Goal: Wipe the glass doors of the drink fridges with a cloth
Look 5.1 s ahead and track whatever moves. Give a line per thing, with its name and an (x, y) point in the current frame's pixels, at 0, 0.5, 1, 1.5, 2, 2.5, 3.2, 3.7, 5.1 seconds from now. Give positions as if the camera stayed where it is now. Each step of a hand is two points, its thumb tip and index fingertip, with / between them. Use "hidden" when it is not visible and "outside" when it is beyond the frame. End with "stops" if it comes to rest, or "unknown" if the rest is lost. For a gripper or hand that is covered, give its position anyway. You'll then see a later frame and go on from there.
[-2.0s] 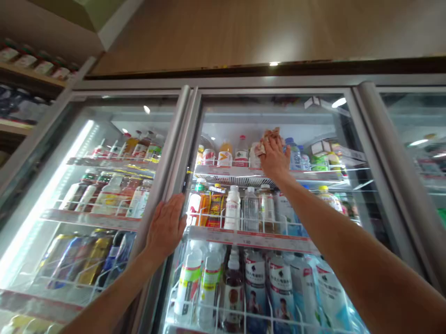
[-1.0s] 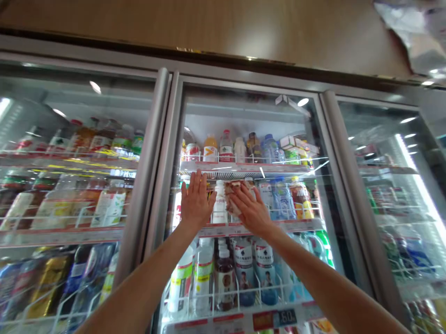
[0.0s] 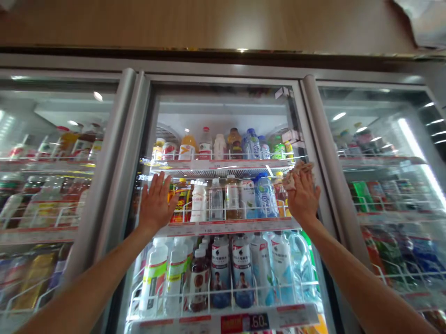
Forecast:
crumpled beige-brown cloth: (298, 176) (249, 178) (200, 211) (220, 218) (259, 216) (268, 221) (213, 244) (226, 236) hidden
left hand: (176, 194)/(170, 176) (176, 195)/(170, 177) (176, 198)/(171, 180) (169, 235)/(164, 213) (169, 236)/(166, 213) (170, 235)/(166, 213) (150, 277)/(153, 253) (141, 295)/(140, 270) outside
right hand: (282, 188)/(284, 175) (245, 195)/(245, 179) (206, 225)/(201, 208) (223, 234)/(217, 216) (249, 232)/(249, 213) (256, 240)/(260, 221) (207, 258)/(202, 239) (214, 264)/(215, 241) unknown

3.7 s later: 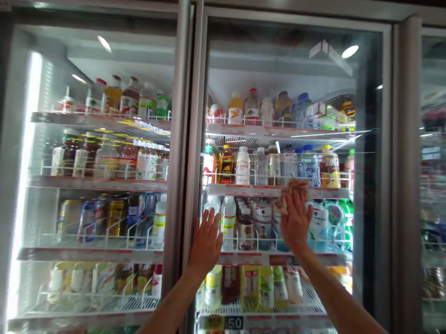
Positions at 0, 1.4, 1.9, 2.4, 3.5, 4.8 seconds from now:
crumpled beige-brown cloth: (293, 195) hidden hidden (56, 142) (78, 140) hidden
left hand: (219, 232)/(220, 214) (56, 216)/(56, 199) outside/(48, 160) (17, 130)/(45, 115) (85, 149)/(89, 136) unknown

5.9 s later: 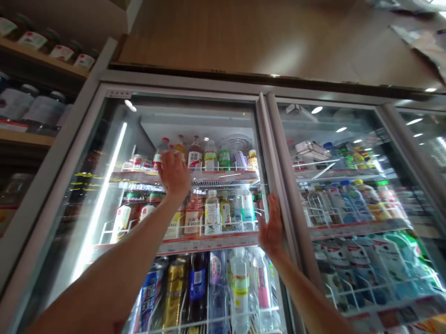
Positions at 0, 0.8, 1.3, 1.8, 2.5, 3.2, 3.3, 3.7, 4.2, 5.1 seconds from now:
crumpled beige-brown cloth: (169, 159) (209, 194) (189, 196) (222, 190) (247, 200) (232, 209) (234, 204) (216, 206) (126, 217) (175, 261)
left hand: (194, 166)/(195, 155) (204, 199)/(214, 187) (191, 210)/(179, 186) (156, 222)/(144, 199) (133, 238)/(124, 215) (132, 239)/(125, 217) (132, 239)/(127, 216) (131, 239)/(125, 218) (126, 225)/(136, 205) (172, 273)/(181, 250)
right hand: (263, 215)/(272, 196) (261, 217)/(262, 199) (186, 198)/(188, 180) (210, 207)/(211, 188) (226, 213)/(231, 198) (226, 225)/(224, 208) (225, 222)/(228, 204) (211, 219)/(217, 199) (215, 245)/(218, 224) (236, 264)/(235, 242)

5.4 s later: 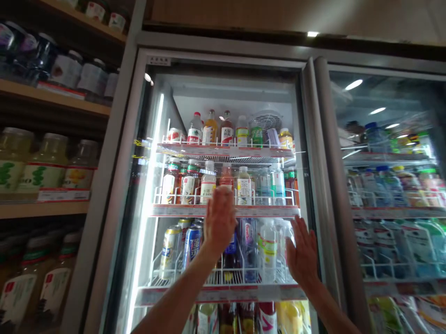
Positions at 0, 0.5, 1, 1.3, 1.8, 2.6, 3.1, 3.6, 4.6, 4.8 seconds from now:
crumpled beige-brown cloth: (224, 198) (294, 220) (228, 215) (236, 226) (241, 233) (194, 254) (227, 256) (313, 248) (190, 236) (195, 230)
left hand: (227, 212)/(230, 193) (297, 229)/(306, 216) (229, 226)/(232, 207) (231, 249)/(220, 223) (198, 261)/(191, 240) (157, 276)/(152, 257) (152, 295)/(150, 273) (179, 302)/(178, 280) (145, 304)/(146, 280) (150, 292)/(150, 269)
right hand: (289, 240)/(294, 221) (321, 257)/(326, 235) (301, 263)/(301, 241) (231, 239)/(230, 218) (245, 252)/(241, 231) (205, 272)/(189, 255) (234, 275)/(220, 258) (298, 270)/(306, 252) (198, 250)/(180, 237) (204, 251)/(189, 234)

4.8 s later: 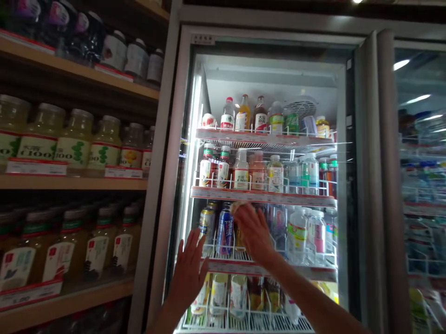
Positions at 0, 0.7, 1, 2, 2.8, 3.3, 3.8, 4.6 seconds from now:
crumpled beige-brown cloth: (239, 210) (333, 199) (329, 183) (230, 165) (294, 132) (343, 147) (328, 155) (285, 147)
left hand: (203, 258)/(204, 239) (241, 232)/(244, 215) (241, 233)/(244, 216) (193, 209)/(188, 192) (207, 178)/(205, 159) (236, 172)/(230, 153) (325, 172)/(330, 153) (288, 159)/(291, 145)
right hand: (247, 229)/(236, 213) (325, 219)/(327, 201) (316, 207)/(317, 190) (228, 191)/(218, 174) (288, 140)/(290, 126) (326, 159)/(330, 146) (337, 160)/(339, 142) (333, 181)/(341, 163)

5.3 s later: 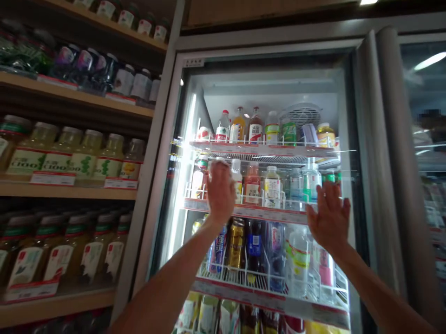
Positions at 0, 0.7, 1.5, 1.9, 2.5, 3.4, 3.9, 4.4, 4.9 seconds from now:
crumpled beige-brown cloth: (220, 171) (190, 185) (221, 213) (238, 227) (186, 230) (268, 205) (341, 318) (304, 312) (227, 229)
left hand: (230, 184)/(227, 168) (211, 198)/(208, 182) unknown
right hand: (306, 205)/(318, 184) (295, 215)/(307, 195) (296, 218)/(303, 199) (299, 229)/(309, 209) (291, 268)/(301, 246) (331, 301)/(335, 275) outside/(381, 311) (339, 330)/(333, 296) (284, 295)/(282, 271)

